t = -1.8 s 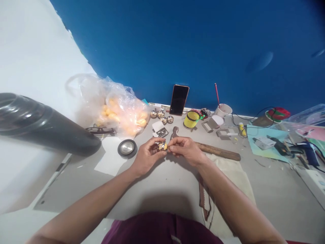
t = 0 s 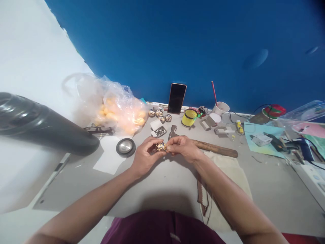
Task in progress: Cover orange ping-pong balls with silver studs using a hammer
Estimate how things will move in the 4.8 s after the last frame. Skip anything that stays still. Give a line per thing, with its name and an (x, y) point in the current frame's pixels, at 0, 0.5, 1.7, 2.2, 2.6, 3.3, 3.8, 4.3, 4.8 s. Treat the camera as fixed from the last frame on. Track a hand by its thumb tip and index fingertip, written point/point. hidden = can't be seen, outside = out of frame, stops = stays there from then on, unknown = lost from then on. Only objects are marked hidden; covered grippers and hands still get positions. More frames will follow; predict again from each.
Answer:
left hand: (166, 152)/(163, 143) (164, 151)/(161, 144) (169, 156)/(168, 146) (161, 147)/(164, 145) (160, 145)/(164, 140) (165, 150)/(160, 142) (166, 153)/(163, 145) (165, 150)/(164, 143) (164, 148)/(162, 141)
right hand: (165, 150)/(167, 148) (165, 149)/(166, 148) (166, 151)/(170, 150) (176, 136)/(177, 137) (177, 142)/(179, 138) (174, 137)/(180, 133) (171, 141)/(174, 137) (177, 135)/(180, 131) (180, 138)/(179, 133)

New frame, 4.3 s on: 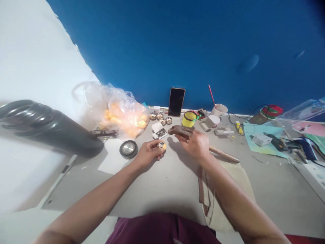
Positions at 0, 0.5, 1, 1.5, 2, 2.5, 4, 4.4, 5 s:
right hand: (177, 136)/(180, 133) (180, 140)/(179, 135) (172, 132)/(173, 134) (163, 131)/(163, 131) (168, 135)/(168, 135) (171, 145)/(175, 148) (170, 148)/(172, 151) (170, 149)/(172, 151) (168, 151)/(171, 152)

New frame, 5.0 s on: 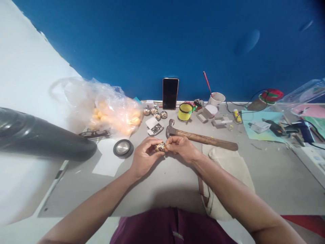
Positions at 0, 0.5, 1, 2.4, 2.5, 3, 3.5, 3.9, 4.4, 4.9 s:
claw hammer with wooden handle: (201, 139) (201, 139) (201, 139) (194, 141) (193, 142) (195, 142) (206, 139) (207, 137) stops
right hand: (164, 148)/(167, 148) (165, 149)/(170, 146) (166, 147)/(168, 146) (170, 143)/(177, 141) (170, 143)/(176, 142) (170, 144)/(176, 143) (181, 133)/(181, 130) (182, 134)/(182, 130) (182, 133)/(182, 131) (161, 127)/(162, 126)

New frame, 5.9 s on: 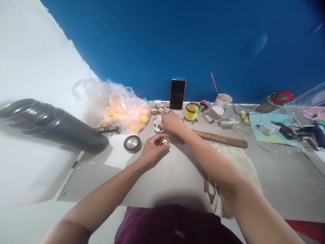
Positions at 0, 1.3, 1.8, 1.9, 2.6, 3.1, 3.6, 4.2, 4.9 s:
right hand: (164, 123)/(164, 121) (173, 143)/(174, 143) (173, 144)/(174, 144) (173, 144)/(174, 144) (170, 143)/(173, 144) (176, 139)/(178, 141) (173, 143)/(175, 144) (175, 140)/(176, 144) (175, 141)/(176, 144)

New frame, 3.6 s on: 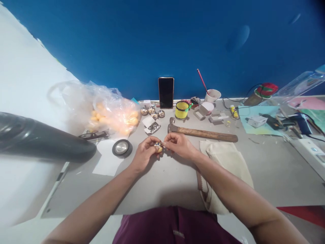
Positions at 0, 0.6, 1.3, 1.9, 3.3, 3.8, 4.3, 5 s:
orange ping-pong ball partly covered with silver studs: (159, 147) (159, 143) (159, 147) (158, 146) (156, 142) (154, 142) (153, 141) (150, 138)
left hand: (161, 147)/(159, 143) (158, 143)/(161, 136) (161, 151)/(160, 143) (163, 152)/(162, 142) (159, 144)/(156, 134) (159, 147)/(157, 136) (158, 145)/(153, 138) (155, 142)/(150, 134)
right hand: (163, 144)/(166, 145) (165, 141)/(167, 145) (166, 142)/(167, 145) (168, 144)/(162, 142) (176, 132)/(174, 132) (175, 134)/(172, 135) (160, 126)/(162, 127) (153, 125)/(153, 119)

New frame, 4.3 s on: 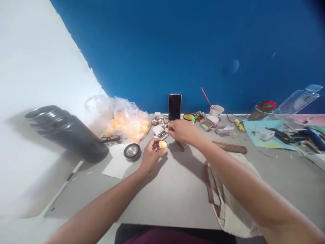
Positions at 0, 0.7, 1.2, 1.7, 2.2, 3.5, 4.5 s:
right hand: (169, 132)/(171, 134) (162, 133)/(162, 129) (163, 135)/(163, 133) (163, 133)/(163, 131) (163, 133)/(163, 133) (160, 132)/(161, 133) (170, 149)/(172, 150)

